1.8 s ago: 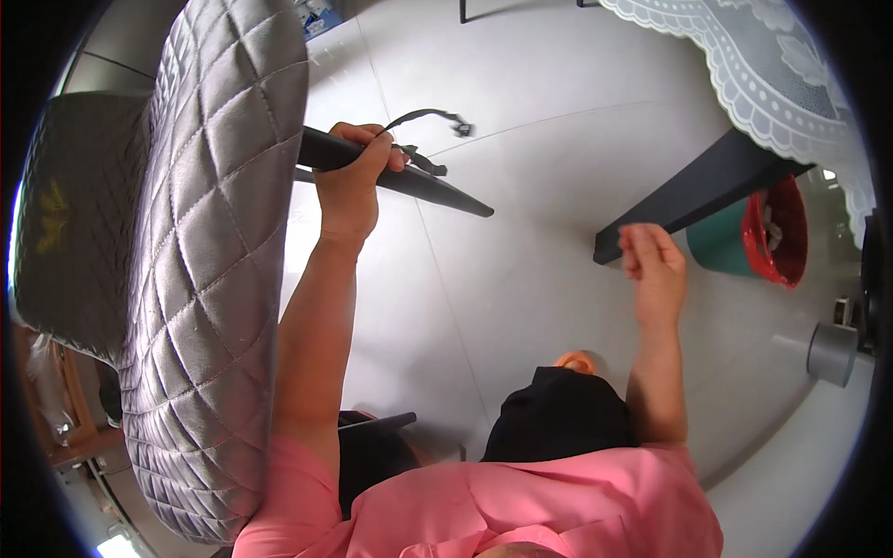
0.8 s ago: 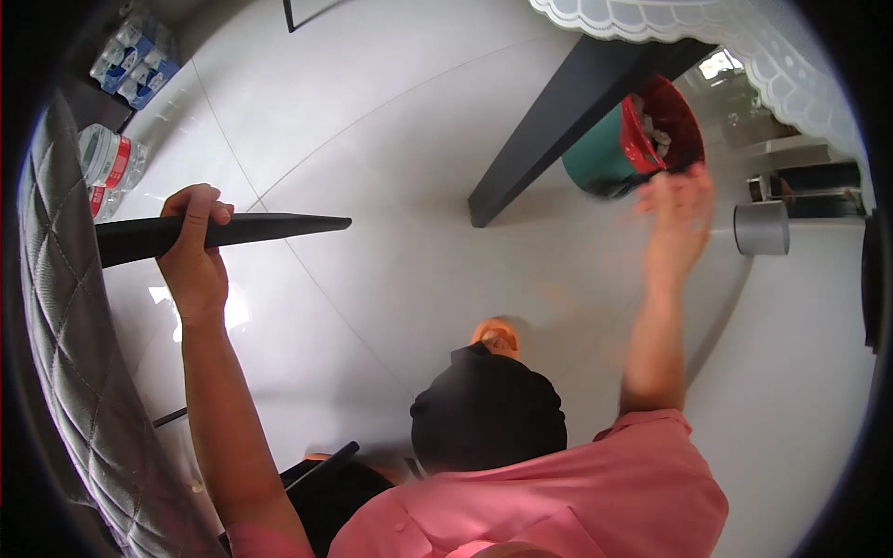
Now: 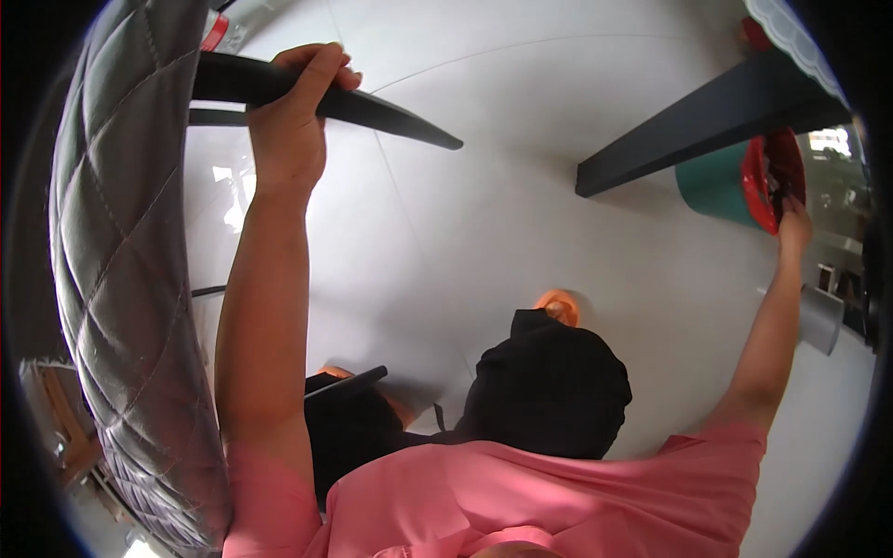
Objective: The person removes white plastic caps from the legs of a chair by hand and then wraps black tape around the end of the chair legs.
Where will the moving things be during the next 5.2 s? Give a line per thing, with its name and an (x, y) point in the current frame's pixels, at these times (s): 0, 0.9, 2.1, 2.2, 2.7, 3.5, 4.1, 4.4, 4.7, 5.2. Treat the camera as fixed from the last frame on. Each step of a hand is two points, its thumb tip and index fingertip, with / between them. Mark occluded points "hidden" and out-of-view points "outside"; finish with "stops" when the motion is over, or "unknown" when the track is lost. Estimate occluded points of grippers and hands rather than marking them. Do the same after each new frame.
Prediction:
gray quilted chair with black legs: (128, 265) (124, 243) (147, 199) (147, 196) (169, 168) (186, 98) outside outside hidden hidden
strip of black tape: hidden hidden hidden hidden hidden (276, 274) hidden hidden hidden (334, 236)
white plastic leg cap: hidden hidden hidden hidden hidden (284, 277) hidden hidden hidden (332, 243)
left hand: (325, 57)/(327, 56) (219, 36)/(229, 21) (277, 349)/(270, 329) (286, 330)/(277, 308) (320, 287)/(304, 258) (217, 256)/(216, 237) (255, 172)/(274, 183) (270, 156)/(293, 159) (268, 145)/(293, 147) (276, 156)/(297, 156)
right hand: (787, 198)/(789, 191) (499, 122)/(481, 13) (361, 21)/(362, 16) (380, 24)/(381, 21) (490, 153)/(488, 159) (452, 65)/(452, 84) outside/(464, 4) outside outside (529, 5)/(543, 14)

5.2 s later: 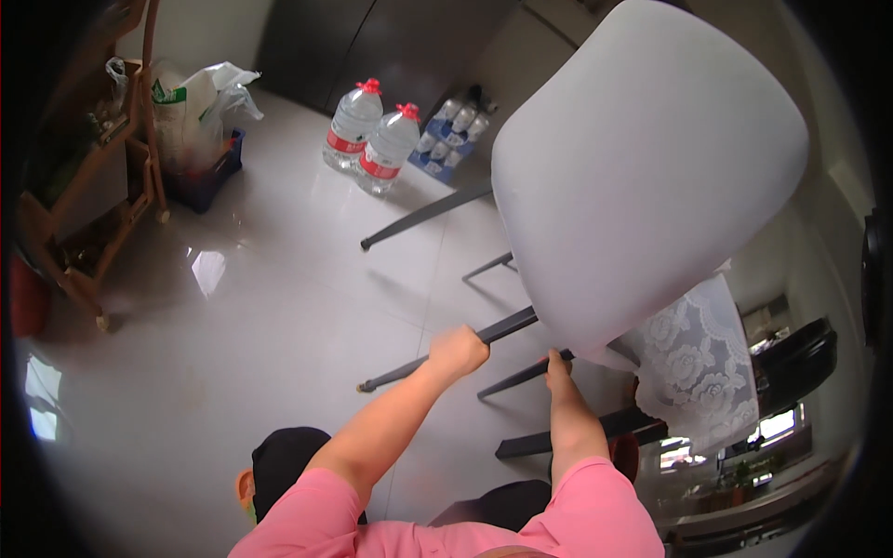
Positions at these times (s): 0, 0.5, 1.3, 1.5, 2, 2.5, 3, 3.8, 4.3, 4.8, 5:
gray quilted chair with black legs: (607, 237) (565, 293) (482, 296) (490, 300) (522, 282) (503, 261) (499, 242) (483, 239) (499, 233) (484, 253) (468, 268)
strip of black tape: (367, 386) (360, 381) (397, 392) (405, 396) (377, 406) (402, 408) (373, 409) (394, 391) (378, 404) (403, 397) (412, 395)
white plastic leg cap: (360, 389) (356, 383) (429, 399) (440, 402) (477, 410) (460, 414) (453, 412) (441, 413) stops
left hand: (478, 344)/(470, 349) (473, 338)/(462, 344) (470, 335)/(458, 346) (480, 341)/(466, 353) (513, 342)/(482, 358) (476, 343)/(463, 359) (467, 334)/(455, 348) (454, 337)/(440, 349) (462, 328)/(447, 340) (469, 328)/(454, 337) (463, 325)/(447, 334)
right hand: (551, 348)/(551, 354) (538, 348)/(537, 356) (380, 389)/(376, 385) (384, 397)/(383, 399) (368, 403)/(364, 406) (421, 406)/(415, 405) (387, 405)/(385, 404) (409, 395)/(400, 389) (371, 414)/(369, 396) (368, 427)/(358, 417) (409, 402)/(399, 395)

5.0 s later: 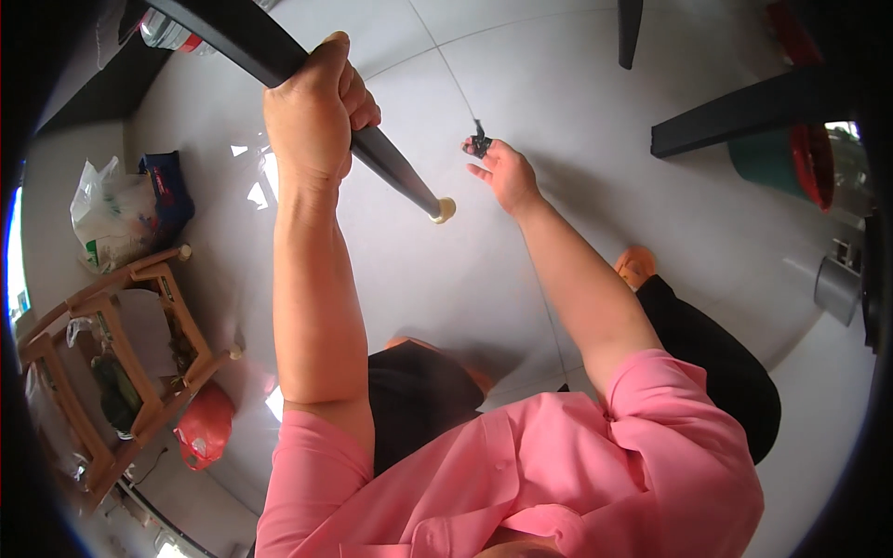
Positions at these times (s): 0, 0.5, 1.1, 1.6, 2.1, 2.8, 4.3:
gray quilted chair with black legs: (202, 21) (283, 40) (299, 45) (303, 43) (244, 4) (238, 61) (203, 42)
strip of black tape: (479, 144) (448, 193) (453, 196) (435, 233) (637, 193) (824, 180) (680, 201)
white plastic leg cap: (445, 211) (451, 212) (447, 219) (450, 222) (601, 219) (832, 175) hidden
left hand: (347, 47)/(324, 95) (359, 32)/(335, 89) (361, 27)/(334, 83) (369, 41)/(349, 93) (357, 39)/(340, 93) (342, 70)/(336, 123) (363, 55)/(363, 112)
right hand: (480, 157)/(462, 156) (448, 188)/(469, 208) (457, 191)/(437, 208) (459, 203)/(440, 214) (592, 199)/(593, 210) (840, 177)/(837, 165) (688, 186)/(692, 193)

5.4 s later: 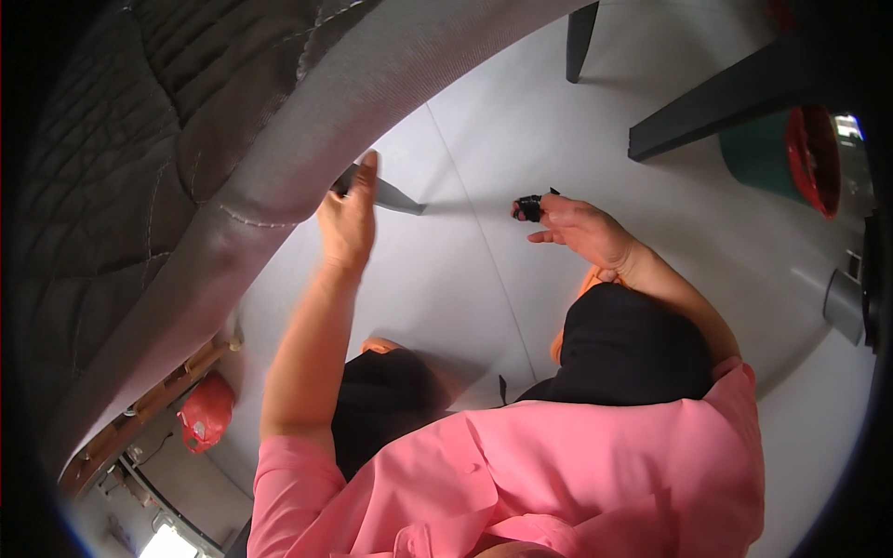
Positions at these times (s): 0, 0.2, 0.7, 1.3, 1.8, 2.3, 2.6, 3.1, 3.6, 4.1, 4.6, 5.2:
strip of black tape: (529, 208) (501, 220) (495, 237) (508, 199) (502, 200) (521, 216) (546, 234) (601, 219) (825, 165) hidden hidden hidden
left hand: (378, 163)/(347, 159) (470, 244)/(438, 234) (491, 240)/(481, 237) (498, 206)/(503, 205) (486, 193)/(485, 198) (504, 201)/(504, 204) (528, 220)/(525, 223) (553, 216)/(561, 214) (510, 186)/(515, 191) (433, 261)/(425, 249) (320, 183)/(325, 187) (302, 155)/(311, 155)
right hand: (556, 213)/(524, 216) (533, 199)/(503, 219) (500, 234)/(497, 257) (526, 236)/(504, 180) (506, 238)/(482, 184) (552, 198)/(539, 184) (549, 214)/(540, 213) (607, 204)/(606, 191) (835, 165)/(837, 160) (825, 161)/(827, 160) (599, 162)/(561, 134) (295, 207)/(327, 124)

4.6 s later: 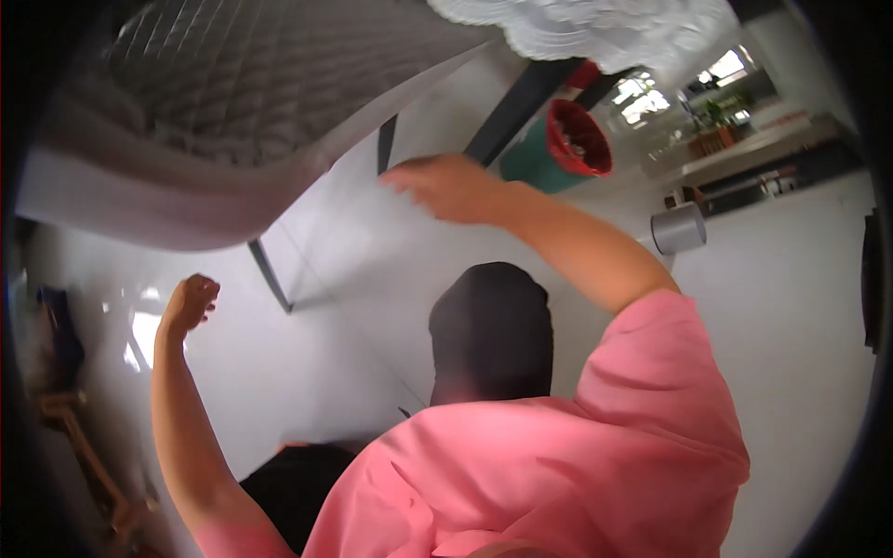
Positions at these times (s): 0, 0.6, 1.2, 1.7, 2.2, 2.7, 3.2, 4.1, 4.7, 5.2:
gray quilted chair with black legs: (251, 112) (245, 10) (253, 19) (261, 7) (257, 35) (268, 28) (295, 45) (313, 47) outside outside
left hand: (213, 279)/(214, 286) (195, 255)/(199, 260) (189, 263)/(179, 265) (169, 157)/(152, 159) (166, 191)/(160, 198) (190, 253)/(181, 263) (225, 271)/(213, 277) (238, 299)/(243, 316) (205, 279)/(204, 312) (171, 245)/(167, 282)
right hand: (416, 192)/(391, 185) (237, 245)/(251, 196) (249, 198)/(246, 191) (259, 205)/(253, 198) (290, 177)/(285, 182) (350, 109)/(343, 115) (362, 106)/(364, 120) (371, 85)/(370, 92) (320, 15)/(327, 21) (280, 3)/(305, 2)

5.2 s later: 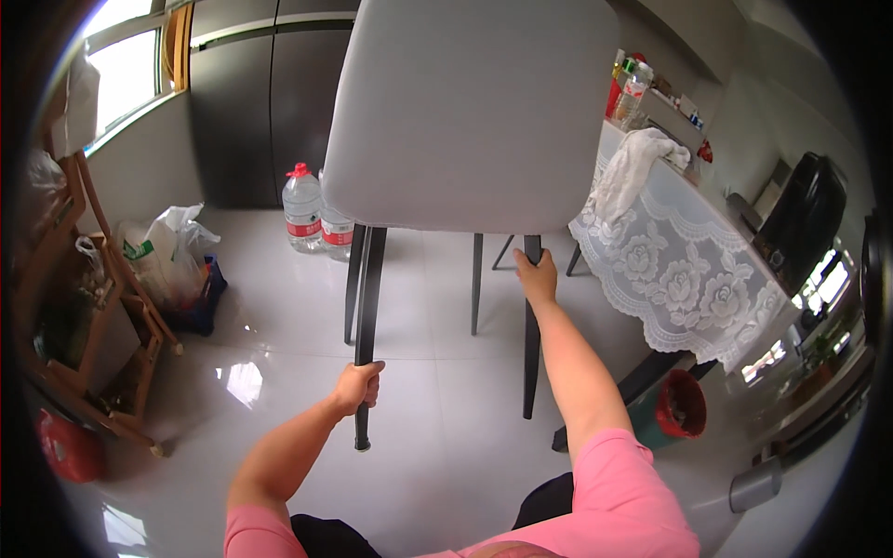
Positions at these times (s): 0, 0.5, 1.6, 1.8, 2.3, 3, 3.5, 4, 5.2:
gray quilted chair with black legs: (460, 174) (462, 241) (458, 240) (451, 236) (442, 223) (426, 220) (418, 224) (419, 220) (403, 326)
left hand: (381, 364)/(364, 382) (396, 350)/(381, 374) (417, 350)/(407, 372) (425, 348)/(411, 371) (435, 341)/(430, 366) (444, 336)/(435, 361) (444, 334)/(433, 359) (445, 335)/(435, 359) (417, 324)/(407, 346)
right hand: (516, 251)/(530, 256) (441, 341)/(437, 326) (398, 440)/(400, 436) (406, 438)/(414, 433) (419, 436)/(429, 431) (432, 430)/(427, 420) (429, 423)/(418, 411) (424, 428)/(408, 421) (428, 430)/(410, 419)

